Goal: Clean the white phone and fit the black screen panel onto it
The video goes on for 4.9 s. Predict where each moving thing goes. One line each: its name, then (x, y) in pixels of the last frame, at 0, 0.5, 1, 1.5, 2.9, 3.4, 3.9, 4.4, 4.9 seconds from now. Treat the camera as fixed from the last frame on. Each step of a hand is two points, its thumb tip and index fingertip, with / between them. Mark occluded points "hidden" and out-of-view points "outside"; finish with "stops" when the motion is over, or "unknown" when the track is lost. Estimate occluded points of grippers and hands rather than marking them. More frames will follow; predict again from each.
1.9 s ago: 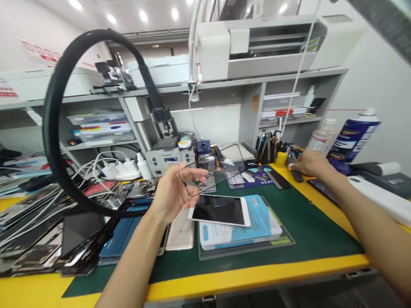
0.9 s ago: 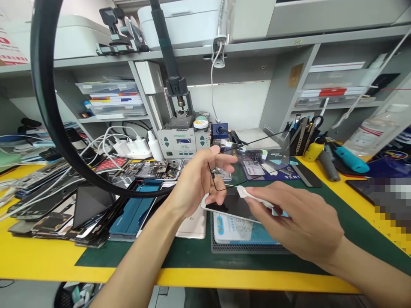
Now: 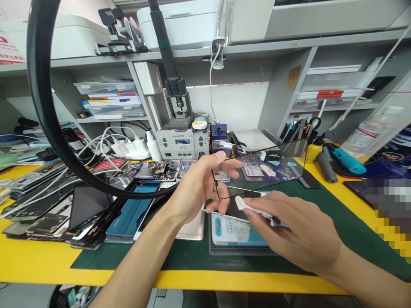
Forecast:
left hand: (224, 151)/(243, 166) (225, 151)/(244, 165) (226, 152)/(244, 166) (225, 152)/(244, 166) (224, 152)/(245, 166) (225, 153)/(250, 176) stops

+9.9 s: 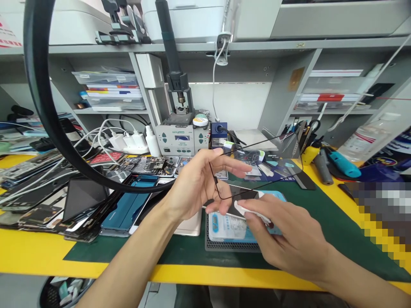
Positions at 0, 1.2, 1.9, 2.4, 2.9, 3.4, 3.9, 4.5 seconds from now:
small white cleaning cloth: (243, 208) (247, 207) (247, 202) (250, 205) (247, 201) (249, 208) (251, 197) (252, 205)
right hand: (252, 209)/(243, 208) (257, 209)/(246, 207) (252, 204)/(242, 202) (256, 205)/(247, 202) (254, 203)/(244, 201) (257, 210)/(246, 208) (254, 198)/(247, 194) (258, 206)/(248, 204)

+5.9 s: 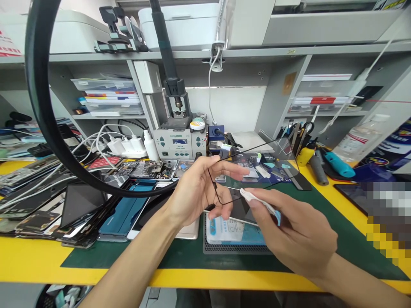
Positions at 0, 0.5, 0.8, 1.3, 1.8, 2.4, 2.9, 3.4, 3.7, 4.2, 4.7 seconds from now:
black-bordered glass screen panel: (254, 169) (253, 169) (255, 171) (255, 170) (254, 170) (254, 170) (252, 168) (250, 170) (262, 181) (285, 194) (287, 195)
small white cleaning cloth: (249, 197) (246, 204) (245, 198) (247, 196) (247, 200) (247, 200) (243, 212) (376, 177) (362, 154) (388, 165) (410, 165)
left hand: (218, 157)/(250, 176) (218, 156)/(248, 174) (220, 158)/(251, 178) (219, 157)/(250, 178) (219, 156)/(249, 177) (218, 157)/(249, 177) (217, 157)/(249, 175) (212, 154)/(242, 169) (220, 160)/(242, 184) (232, 170)/(259, 204) (236, 170)/(265, 201)
right hand: (253, 198)/(246, 196) (252, 205)/(244, 203) (247, 200)/(240, 197) (251, 197)/(245, 196) (251, 201)/(244, 200) (250, 201)/(245, 199) (247, 213)/(239, 214) (369, 176)/(370, 176) (373, 141)/(355, 147) (391, 154)/(375, 161) outside/(405, 163)

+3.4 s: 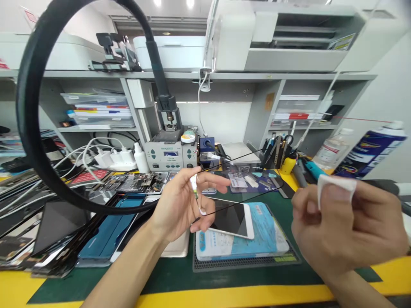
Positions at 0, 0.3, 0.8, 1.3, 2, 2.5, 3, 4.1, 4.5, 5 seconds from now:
black-bordered glass screen panel: (236, 183) (246, 193) (266, 205) (268, 207) (254, 183) (271, 202) (281, 204) (282, 202) (283, 202) (279, 202)
small white cleaning cloth: (336, 188) (326, 168) (343, 178) (358, 178) (323, 167) (318, 169) (350, 171) (352, 174) (368, 178) (367, 181)
left hand: (201, 168)/(229, 182) (209, 174)/(229, 196) (220, 183)/(246, 216) (223, 183)/(251, 213) (228, 193)/(232, 178) (248, 243)/(264, 196) (248, 235)/(261, 198) (255, 236)/(257, 185) (252, 231)/(252, 180) (248, 230)/(253, 179)
right hand: (331, 187)/(331, 188) (332, 157)/(320, 162) (344, 169)/(333, 175) (359, 169)/(354, 177) (323, 154)/(319, 163) (315, 159)/(313, 167) (350, 162)/(346, 169) (351, 166)/(350, 173) (366, 173)/(365, 177) (368, 176)/(368, 182)

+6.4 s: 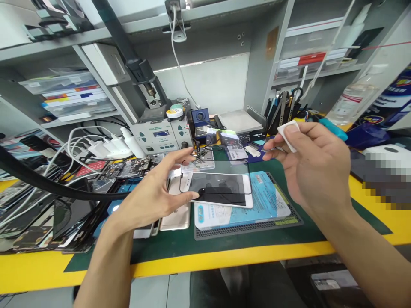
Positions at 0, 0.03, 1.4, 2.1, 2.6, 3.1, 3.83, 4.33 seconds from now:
black-bordered glass screen panel: (217, 175) (217, 176) (206, 149) (207, 151) (227, 195) (189, 161) (213, 159) (223, 169)
small white cleaning cloth: (289, 134) (288, 134) hidden (255, 182) (316, 130) (305, 133) (291, 131) (297, 134)
left hand: (196, 192)/(194, 150) (196, 192)/(194, 149) (172, 163)/(221, 167) (173, 164)/(223, 172) (201, 217)/(202, 157) (177, 179)/(170, 140) (197, 186)/(185, 137) (197, 193)/(188, 142)

